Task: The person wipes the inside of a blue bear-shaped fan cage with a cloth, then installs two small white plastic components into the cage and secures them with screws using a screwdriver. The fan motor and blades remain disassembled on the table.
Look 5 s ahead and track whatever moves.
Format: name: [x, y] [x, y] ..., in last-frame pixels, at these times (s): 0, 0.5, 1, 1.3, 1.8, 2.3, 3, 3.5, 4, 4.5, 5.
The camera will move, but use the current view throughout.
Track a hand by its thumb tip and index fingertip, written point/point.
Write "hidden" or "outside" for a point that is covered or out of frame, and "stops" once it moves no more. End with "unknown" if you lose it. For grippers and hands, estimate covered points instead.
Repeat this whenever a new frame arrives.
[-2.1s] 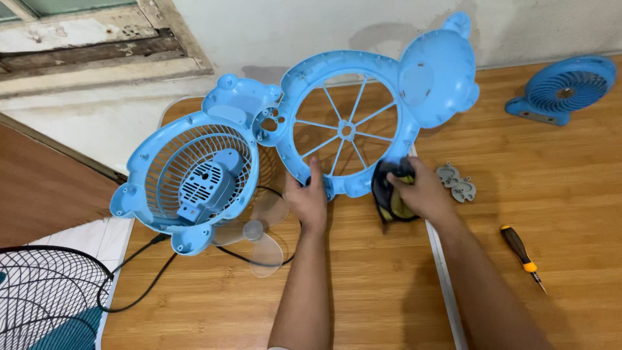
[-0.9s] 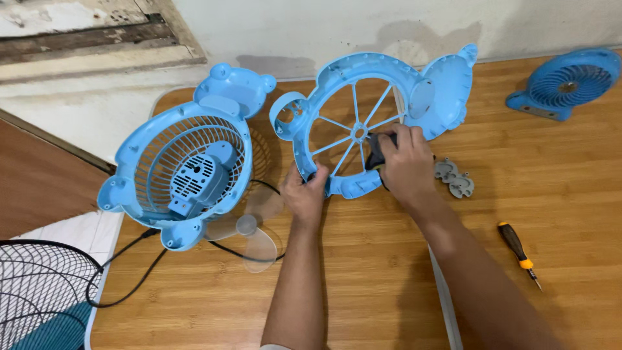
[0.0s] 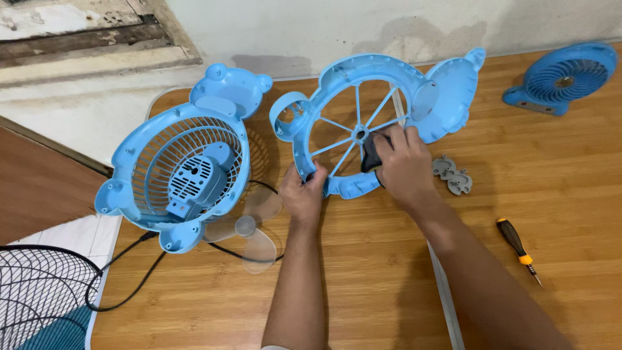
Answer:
gray and yellow cloth: [375, 154] [398, 162] [400, 131] [392, 129] [400, 130] [404, 131] [358, 156] [360, 139] [362, 176] [362, 145] [366, 183]
right hand: [386, 164]/[375, 140] [412, 172]/[400, 146] [397, 141]/[391, 122] [393, 140]/[383, 121] [402, 129]/[395, 117] [413, 136]/[399, 119] [364, 172]/[352, 141] [367, 166]/[361, 119] [364, 189]/[357, 157] [361, 153]/[364, 121] [373, 196]/[363, 165]

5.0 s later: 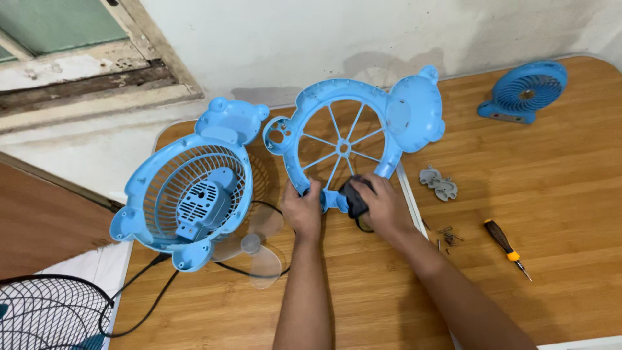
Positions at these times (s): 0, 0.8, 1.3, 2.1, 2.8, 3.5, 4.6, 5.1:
blue bear-shaped front fan cage: [343, 148] [347, 149] [347, 155] [348, 167] [356, 168] [367, 174] [351, 177] [343, 186]
gray and yellow cloth: [357, 198] [505, 190] [510, 191] [497, 197] stops
small gray-white plastic paw insert: [445, 190] [445, 190] [445, 190] [446, 192] [451, 195] [468, 190] [447, 193] [421, 202]
left hand: [312, 177]/[306, 180] [317, 178]/[309, 185] [317, 189]/[317, 199] [349, 217]/[334, 218] [357, 217]/[335, 222] [369, 227]/[351, 236] [393, 241]/[378, 240] [386, 249]/[373, 226]
right hand: [365, 210]/[352, 182] [497, 189]/[547, 170] [459, 205]/[480, 185] [449, 202]/[448, 191] [453, 195]/[457, 190] [470, 192]/[469, 180] [453, 197]/[455, 190] [434, 207]/[431, 189]

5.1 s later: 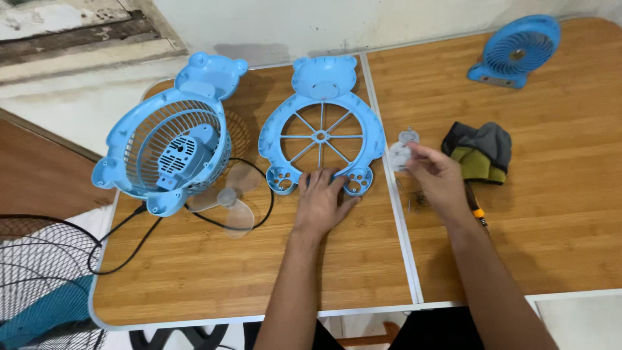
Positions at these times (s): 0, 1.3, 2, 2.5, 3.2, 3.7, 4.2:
blue bear-shaped front fan cage: [321, 136] [309, 133] [309, 129] [304, 129] [304, 129] [315, 132] [309, 132]
small gray-white plastic paw insert: [399, 156] [363, 165] [356, 164] [349, 163] [348, 160] [353, 158] [369, 149]
left hand: [359, 200]/[348, 177] [357, 189]/[342, 170] [351, 185]/[337, 173] [349, 182]/[334, 173] [347, 176]/[335, 174] [335, 178]/[339, 168] [356, 191]/[335, 158]
right hand: [412, 160]/[411, 143] [374, 161]/[374, 155] [368, 162]/[369, 155] [359, 166]/[359, 157] [356, 163]/[356, 155] [362, 157]/[360, 147] [378, 147]/[379, 139]

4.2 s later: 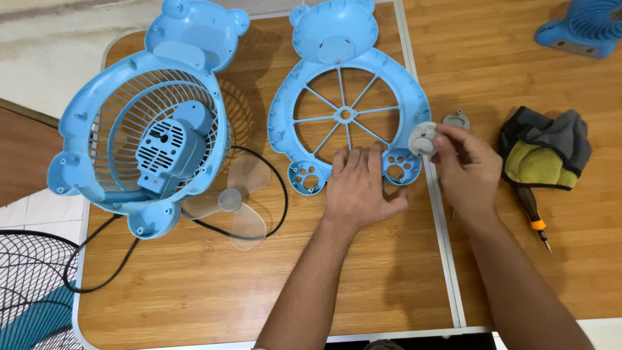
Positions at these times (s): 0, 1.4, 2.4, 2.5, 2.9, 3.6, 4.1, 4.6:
blue bear-shaped front fan cage: [344, 115] [333, 106] stops
small gray-white plastic paw insert: [423, 139] [389, 153] [392, 157] [391, 158] [390, 157] [393, 161] [393, 164] [392, 158]
left hand: [403, 191]/[377, 149] [385, 176]/[371, 146] stops
right hand: [436, 138]/[437, 127] [392, 166]/[399, 147] [416, 169]/[390, 160] [415, 168]/[390, 161] [403, 169]/[386, 163] [406, 157]/[388, 148] [410, 166]/[387, 153] [399, 168]/[386, 150]

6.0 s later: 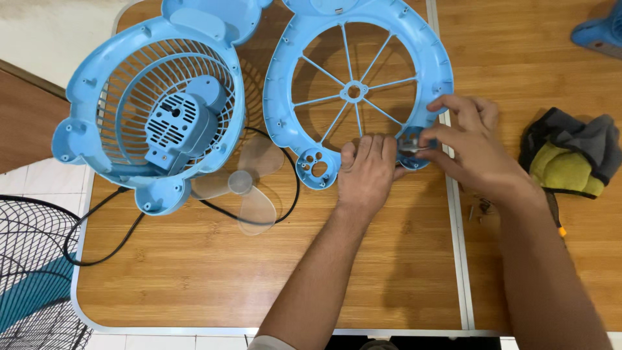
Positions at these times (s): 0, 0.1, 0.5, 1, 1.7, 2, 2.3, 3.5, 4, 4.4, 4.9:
right hand: [420, 157]/[422, 147] [424, 159]/[422, 148] [417, 145]/[409, 131] [413, 145]/[408, 132] [413, 158]/[412, 134] [409, 158]/[413, 132] [409, 158]/[415, 132] [413, 150]/[405, 137] [411, 156]/[401, 138] [416, 154]/[401, 140] [411, 153]/[401, 138]

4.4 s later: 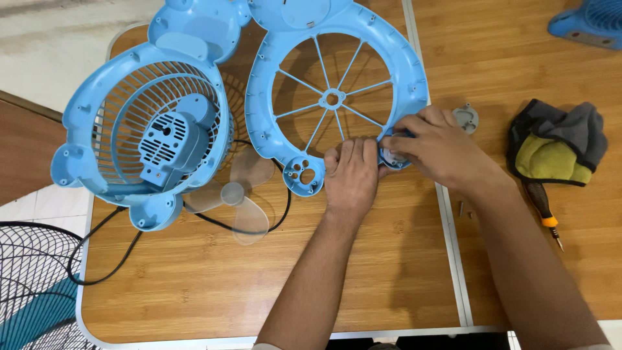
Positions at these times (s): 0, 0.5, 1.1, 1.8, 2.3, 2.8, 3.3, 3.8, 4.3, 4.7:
right hand: [401, 156]/[386, 144] [396, 156]/[386, 142] [396, 154]/[388, 138] [405, 143]/[391, 133] [403, 153]/[395, 135] [403, 159]/[401, 135] [403, 160]/[400, 132] [413, 158]/[392, 146] [415, 157]/[390, 149] [405, 164]/[387, 148]

